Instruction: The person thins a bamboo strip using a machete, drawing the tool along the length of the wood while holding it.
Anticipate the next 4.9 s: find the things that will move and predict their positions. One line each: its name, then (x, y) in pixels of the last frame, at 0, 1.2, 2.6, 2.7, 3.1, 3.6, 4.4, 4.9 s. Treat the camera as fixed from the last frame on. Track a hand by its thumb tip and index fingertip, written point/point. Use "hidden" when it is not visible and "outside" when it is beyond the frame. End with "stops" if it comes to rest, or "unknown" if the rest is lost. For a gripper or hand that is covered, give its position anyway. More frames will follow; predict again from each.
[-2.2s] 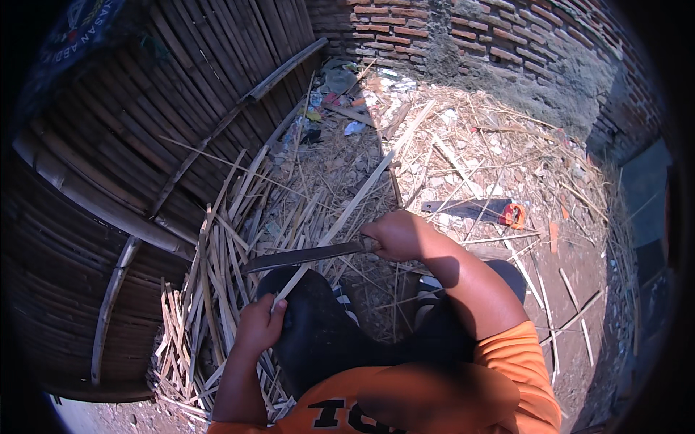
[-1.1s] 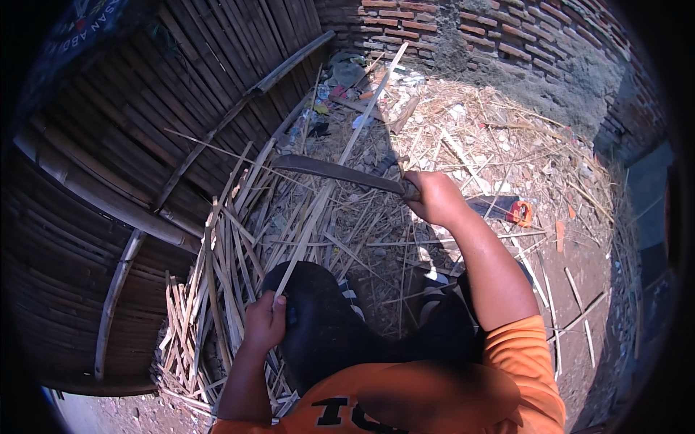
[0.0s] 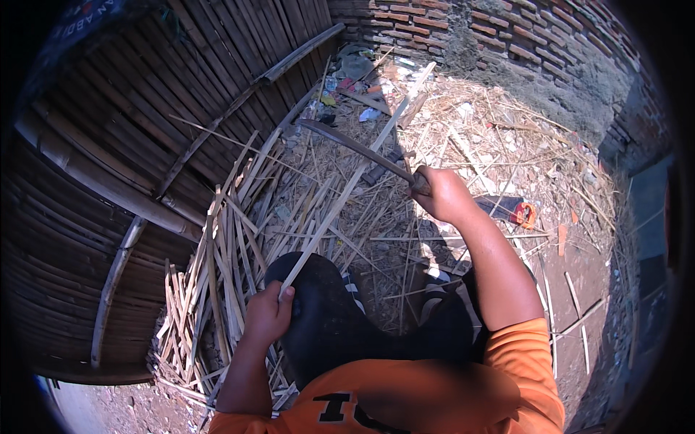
machete: (364, 151) (361, 170) (410, 76) (407, 74) (396, 69) (388, 65) (328, 93) (335, 122)
long bamboo strip: (356, 177) (340, 214) (270, 102) (273, 91) (345, 118) (357, 118) (278, 99) (251, 142)
left hand: (291, 288)/(283, 298) (290, 291)/(282, 296) (251, 173)/(252, 171) (263, 152)/(262, 152) (334, 153)/(328, 148) (361, 168)/(355, 165) (188, 34)/(248, 23) (154, 133)/(229, 95)
right hand: (410, 197)/(415, 185) (402, 205)/(404, 194) (392, 146)/(403, 151) (387, 142)/(397, 146) (365, 123)/(370, 122) (356, 129)/(362, 127) (327, 171)/(336, 166) (328, 185)/(339, 187)

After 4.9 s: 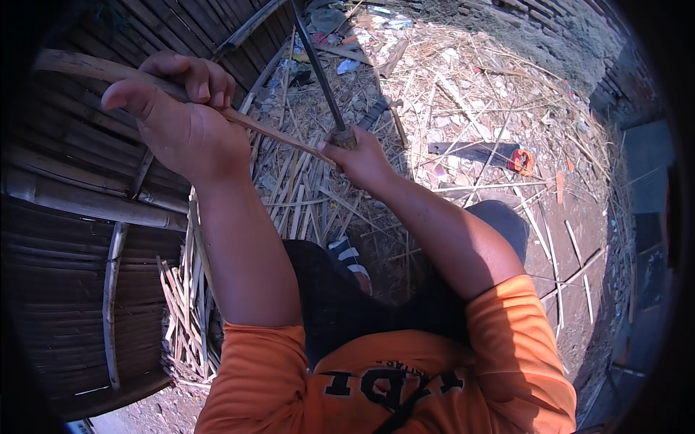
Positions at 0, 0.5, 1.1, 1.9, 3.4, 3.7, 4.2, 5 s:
machete: (320, 74) (324, 91) (300, 156) (291, 155) (307, 162) (321, 162) (306, 159) (344, 173)
long bamboo strip: (223, 111) (221, 122) (232, 133) (232, 142) (246, 139) (241, 142) (232, 149) (235, 149)
left hand: (88, 133)/(183, 55) (110, 91)/(145, 75) (122, 109)/(144, 94) (115, 119)/(145, 109) (153, 100)/(160, 134) (141, 104)/(153, 136) (125, 128)/(131, 152) (127, 133)/(133, 151)
right hand: (320, 146)/(333, 147) (340, 161)/(356, 150) (329, 213)/(335, 196) (335, 207)/(339, 190) (337, 212)/(341, 199) (345, 208)/(349, 193) (345, 201)/(345, 188) (353, 213)/(357, 202)

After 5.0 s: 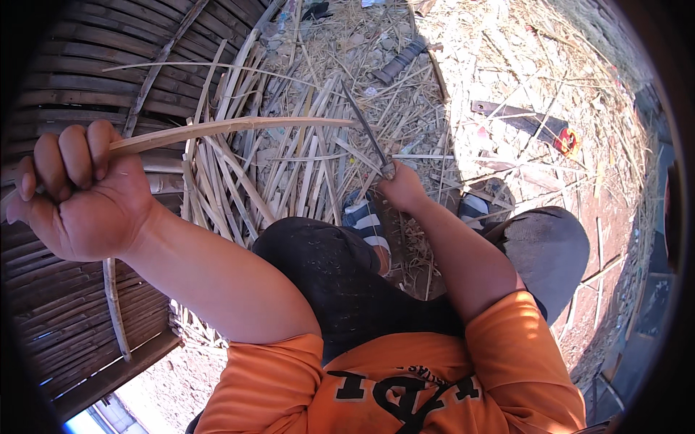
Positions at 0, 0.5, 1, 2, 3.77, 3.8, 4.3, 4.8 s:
machete: (367, 129) (372, 137) (346, 134) (360, 133) (274, 98) (265, 110) (277, 115) (286, 112)
long bamboo strip: (190, 131) (189, 121) (190, 128) (189, 122) (140, 143) (138, 145) (146, 142) (150, 139)
left hand: (26, 181)/(41, 199) (29, 141)/(38, 149) (27, 168)/(43, 147) (27, 159)/(42, 133) (26, 189)/(50, 151) (25, 189)/(50, 151) (20, 198)/(46, 156) (18, 201)/(44, 155)
right hand: (376, 180)/(381, 165) (376, 185)/(385, 172) (360, 192)/(367, 176) (370, 185)/(377, 173) (335, 175)/(337, 153) (332, 177)/(335, 153) (340, 181)/(343, 157) (342, 178)/(346, 158)

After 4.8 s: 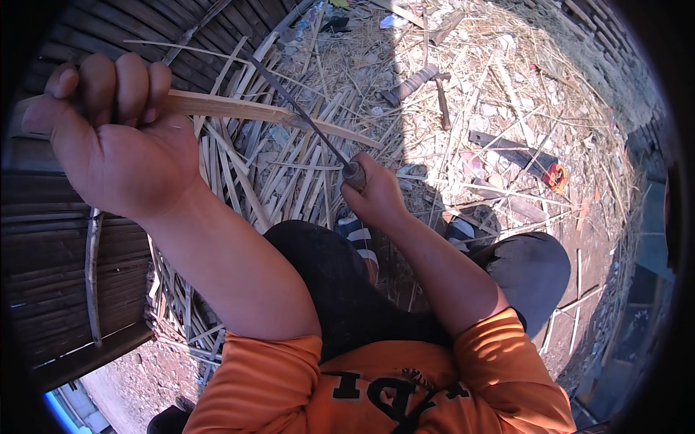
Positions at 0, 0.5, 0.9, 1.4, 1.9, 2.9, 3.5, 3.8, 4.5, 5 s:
machete: (305, 117) (326, 119) (355, 134) (371, 150) (382, 153) (394, 178) (376, 152) (318, 146) (332, 138) (308, 162)
long bamboo strip: (206, 104) (214, 104) (215, 105) (216, 102) (216, 103) (212, 117) (214, 114) (201, 133) (202, 130) (189, 137)
left hand: (33, 125)/(80, 83) (47, 102)/(76, 88) (49, 98)/(81, 77) (53, 92)/(79, 74) (55, 95)/(78, 74) (58, 112)/(79, 90) (66, 105)/(78, 93) (43, 136)/(50, 122) (48, 123)/(54, 125) (45, 140)/(60, 124)
right hand: (349, 189)/(355, 171) (354, 193)/(362, 176) (363, 194)/(373, 182) (373, 203)/(382, 192) (381, 202)/(389, 194) (392, 216)/(402, 208) (376, 200)/(385, 191) (344, 200)/(350, 186) (343, 197)/(350, 183) (342, 216)/(346, 203)

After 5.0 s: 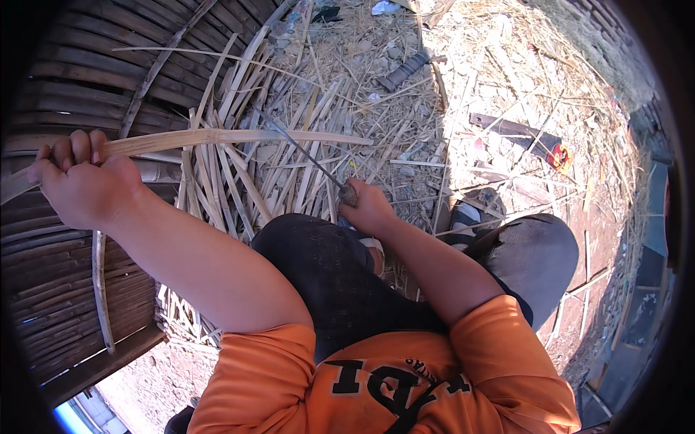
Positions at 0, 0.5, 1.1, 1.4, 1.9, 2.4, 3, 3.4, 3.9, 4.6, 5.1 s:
machete: (305, 153) (338, 133) (339, 126) (302, 110) (268, 112) (396, 45) (429, 25) (370, 30) (347, 108) (274, 115) (321, 121)
long bamboo strip: (179, 138) (181, 128) (189, 120) (194, 123) (189, 125) (182, 200) (177, 121) (179, 103) (178, 105) (204, 109) (210, 117)
left hand: (39, 158)/(51, 140) (17, 165)/(45, 138) (18, 162)/(42, 150) (32, 155)/(41, 176) (30, 153)/(41, 165) unknown
right hand: (343, 205)/(347, 191) (356, 188)/(363, 174) (354, 184)/(362, 171) (338, 179)/(345, 163) (323, 180)/(329, 163) (378, 122)/(384, 112) (404, 100)/(408, 95) (375, 117)/(382, 105) (370, 185)/(377, 170) (350, 198)/(353, 177) (359, 198)/(365, 179)

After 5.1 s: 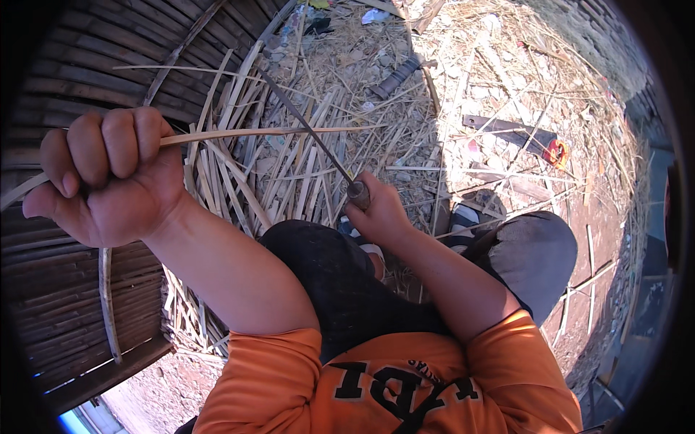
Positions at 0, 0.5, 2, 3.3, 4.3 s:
machete: (312, 132) (348, 110) (319, 114) (336, 116) (317, 118)
long bamboo strip: (201, 136) (191, 132) (201, 126) (223, 122) (240, 122)
left hand: (31, 217)/(74, 192) (46, 174)/(58, 88) (52, 146)/(102, 176) (64, 132)/(104, 172) (63, 136)/(113, 177)
right hand: (352, 205)/(357, 186) (365, 182)/(374, 167) (362, 190)/(365, 167) (367, 187)/(373, 165) (368, 184)/(377, 166)

